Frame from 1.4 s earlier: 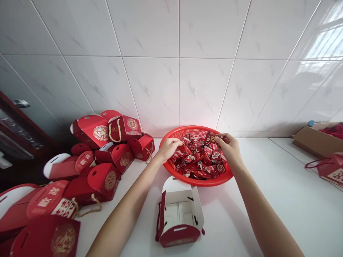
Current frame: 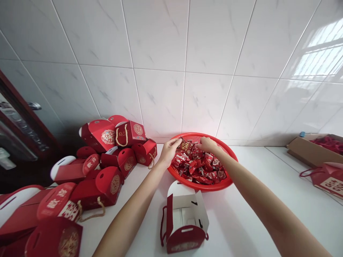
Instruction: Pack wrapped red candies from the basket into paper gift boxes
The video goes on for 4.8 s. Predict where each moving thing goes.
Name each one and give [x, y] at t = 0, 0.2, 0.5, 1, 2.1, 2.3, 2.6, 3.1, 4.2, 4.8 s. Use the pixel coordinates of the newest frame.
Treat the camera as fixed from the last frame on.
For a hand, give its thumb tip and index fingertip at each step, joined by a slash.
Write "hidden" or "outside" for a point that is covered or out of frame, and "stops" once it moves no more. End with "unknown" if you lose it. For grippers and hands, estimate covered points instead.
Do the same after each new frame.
dark red candy packet with gold lettering: [185, 146] [185, 146] [186, 148] [188, 155] [189, 156] [189, 156] [189, 155] [190, 158] [187, 154] [186, 153]
left hand: [186, 139]/[184, 142] [186, 139]/[185, 142] [186, 139]/[183, 143] [190, 146]/[187, 150] [192, 147]/[190, 153] [192, 145]/[190, 151] [192, 146]/[189, 151] [193, 149]/[192, 152] [191, 146]/[189, 147] [190, 144]/[187, 145]
right hand: [195, 144]/[196, 143] [190, 150]/[191, 146] [187, 148]/[188, 145] [197, 146]/[194, 142] [196, 153]/[196, 144] [196, 151]/[195, 145] [199, 148]/[199, 142] [198, 149]/[198, 143] [220, 173]/[214, 170] [207, 152]/[214, 158]

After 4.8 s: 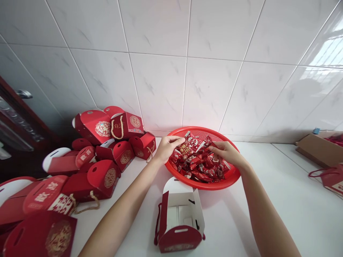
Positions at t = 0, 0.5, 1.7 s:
right hand: [207, 148]/[214, 155] [214, 154]/[207, 153] unknown

